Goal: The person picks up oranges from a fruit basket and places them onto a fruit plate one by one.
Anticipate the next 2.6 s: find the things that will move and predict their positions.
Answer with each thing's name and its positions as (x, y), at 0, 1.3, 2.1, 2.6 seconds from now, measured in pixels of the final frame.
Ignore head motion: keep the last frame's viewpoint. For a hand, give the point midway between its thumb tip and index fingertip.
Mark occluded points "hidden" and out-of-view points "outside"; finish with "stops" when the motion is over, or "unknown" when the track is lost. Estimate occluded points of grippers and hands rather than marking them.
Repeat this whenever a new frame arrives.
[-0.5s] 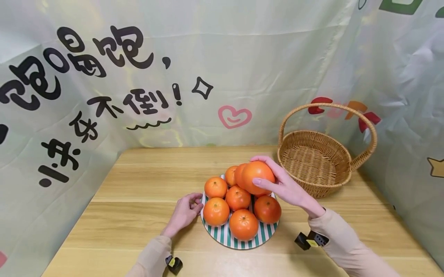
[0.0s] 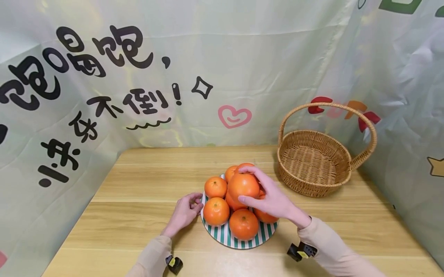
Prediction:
large orange: (243, 189) (233, 200) (232, 201) hidden
right hand: (242, 185) (231, 201) (230, 203) unknown

